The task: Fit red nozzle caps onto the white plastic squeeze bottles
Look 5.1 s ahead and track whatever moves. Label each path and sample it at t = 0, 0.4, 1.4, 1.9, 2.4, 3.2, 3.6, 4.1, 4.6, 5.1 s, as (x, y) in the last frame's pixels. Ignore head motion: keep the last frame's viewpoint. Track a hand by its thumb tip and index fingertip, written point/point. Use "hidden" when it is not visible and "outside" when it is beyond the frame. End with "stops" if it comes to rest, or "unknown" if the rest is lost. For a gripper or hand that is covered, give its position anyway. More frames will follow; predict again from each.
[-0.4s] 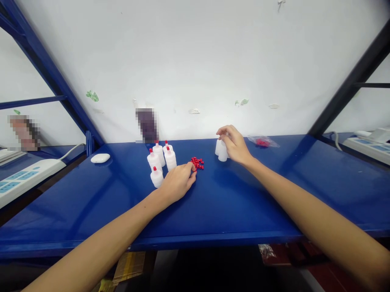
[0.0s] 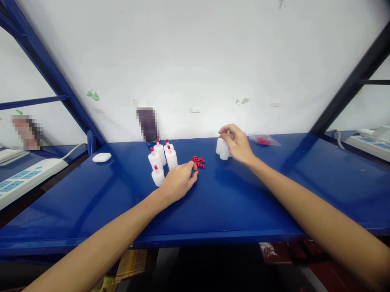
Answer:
stack of white nozzle caps: (224, 151) (225, 150) (214, 160) (213, 160) (212, 162) (206, 161) (207, 163) (209, 164) (209, 165) (213, 159)
white nozzle cap: hidden hidden hidden hidden hidden (203, 160) (204, 161) (205, 162) (204, 163) (156, 167)
small red tip cap: hidden hidden hidden hidden hidden (198, 159) (199, 161) (200, 161) (185, 161) (169, 162)
right hand: (224, 135)/(220, 134) (224, 134)/(222, 131) (208, 146)/(205, 152) (202, 153)/(203, 161) (200, 157)/(202, 165) (197, 164)/(203, 167) (196, 168)/(198, 169) (199, 166)/(197, 174) (199, 164)/(201, 179) (199, 164)/(209, 165)

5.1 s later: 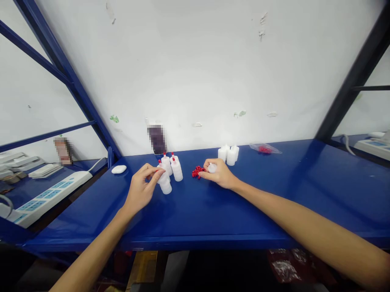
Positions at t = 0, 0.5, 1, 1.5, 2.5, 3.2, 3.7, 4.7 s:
stack of white nozzle caps: (212, 169) (212, 173) (217, 166) (208, 170) (214, 177) (212, 171) (218, 168) hidden
white nozzle cap: hidden hidden hidden (206, 168) (194, 178) (162, 173) stops
small red tip cap: (173, 172) (160, 173) (160, 173) (160, 173) hidden hidden hidden hidden
small red tip cap: hidden hidden hidden (201, 161) (188, 172) (158, 169) stops
left hand: (160, 170)/(164, 171) (177, 185)/(183, 179) (201, 177)/(200, 179) (203, 164)/(201, 162) (191, 173)/(188, 173) (167, 175)/(167, 169) (211, 176)/(208, 177) (214, 177)/(219, 176)
right hand: (199, 173)/(209, 173) (204, 157)/(204, 171) (209, 152)/(211, 168) (203, 159)/(207, 176) (205, 169)/(214, 180) (209, 164)/(211, 173) (213, 159)/(216, 171) (208, 173)/(215, 182)

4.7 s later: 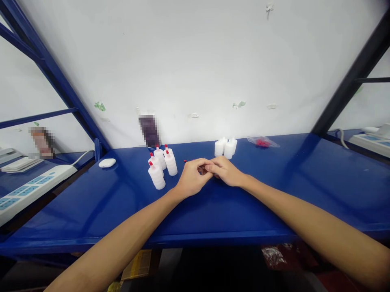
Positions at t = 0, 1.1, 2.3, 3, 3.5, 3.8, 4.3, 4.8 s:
white nozzle cap: hidden hidden hidden hidden hidden (187, 171) (177, 173) (175, 175)
small red tip cap: hidden hidden hidden hidden hidden (180, 164) (174, 169) (174, 169)
left hand: (211, 171)/(216, 170) (209, 184)/(211, 185) (211, 167)/(211, 167) (214, 166)/(212, 166) (211, 173)/(212, 174) (186, 168)/(186, 167) (174, 174)/(172, 169) (215, 169)/(216, 180)
right hand: (205, 167)/(212, 176) (206, 170)/(203, 169) (202, 161)/(213, 177) (205, 163)/(213, 178) (205, 170)/(205, 176) (199, 166)/(199, 171) (207, 168)/(201, 163) (203, 168)/(203, 165)

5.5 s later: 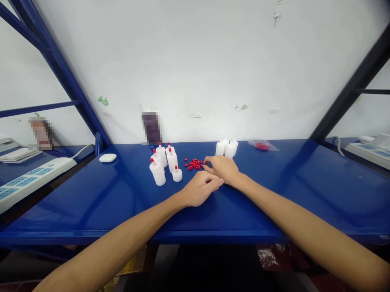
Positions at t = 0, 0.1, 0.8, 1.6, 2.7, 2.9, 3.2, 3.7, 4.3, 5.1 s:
white nozzle cap: hidden hidden hidden hidden hidden (209, 168) (185, 161) (177, 169) (192, 204) (175, 165)
small red tip cap: hidden hidden (209, 160) (203, 157) (203, 164) (203, 166) (193, 166) (177, 165) (198, 197) hidden
left hand: (223, 181)/(209, 192) (222, 180)/(210, 195) (208, 163)/(206, 174) (204, 157)/(200, 167) (213, 175)/(214, 176) (205, 166)/(202, 172) (181, 160)/(176, 159) (174, 164)/(179, 161) (193, 205)/(193, 192) (174, 165)/(173, 166)
right hand: (203, 166)/(205, 165) (202, 166)/(204, 164) (211, 155)/(208, 164) (205, 161)/(203, 157) (210, 171)/(204, 162) (207, 163)/(204, 159) (203, 167)/(202, 167) (204, 166)/(201, 159) (204, 162)/(205, 165) (203, 166)/(202, 168)

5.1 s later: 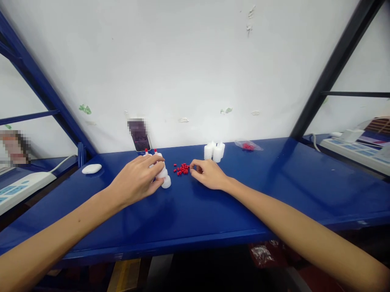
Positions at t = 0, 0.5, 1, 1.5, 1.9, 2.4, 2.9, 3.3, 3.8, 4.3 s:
stack of white nozzle caps: hidden hidden hidden (222, 138) (217, 151) (217, 158) (206, 168) (203, 167) (204, 163) (204, 160)
left hand: (161, 173)/(160, 173) (167, 174)/(164, 168) (168, 181)/(167, 171) (216, 241)/(212, 230) (220, 198)/(216, 197) (203, 178)/(200, 168) (200, 175)/(195, 181) (199, 181)/(191, 188) (198, 177)/(197, 172) (201, 179)/(198, 172)
right hand: (192, 171)/(191, 172) (193, 173)/(191, 175) (193, 173)/(190, 173) (224, 133)/(224, 115) (221, 141)/(218, 128) (221, 144)/(218, 138) (206, 154)/(202, 154) (196, 158)/(194, 162) (195, 155)/(199, 165) (196, 158)/(198, 157)

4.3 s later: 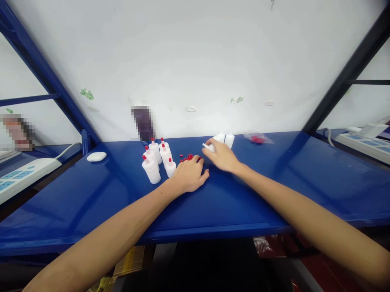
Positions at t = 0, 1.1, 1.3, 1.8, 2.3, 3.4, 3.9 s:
stack of white nozzle caps: (211, 151) (216, 160) (216, 159) (215, 164) (216, 162) (212, 158) (210, 151)
white nozzle cap: (210, 148) (214, 157) (214, 157) hidden hidden (166, 154) (199, 165)
left hand: (208, 170)/(205, 163) (206, 161)/(209, 158) (206, 160)/(209, 158) (213, 160)/(212, 160) (211, 160)/(214, 159) (175, 153)/(171, 151) (205, 172)/(208, 165)
right hand: (204, 149)/(205, 148) (212, 164)/(215, 167) (212, 165)/(217, 167) (200, 157)/(208, 172) (203, 155)/(204, 172) (206, 150)/(202, 151) (204, 151)/(201, 151)

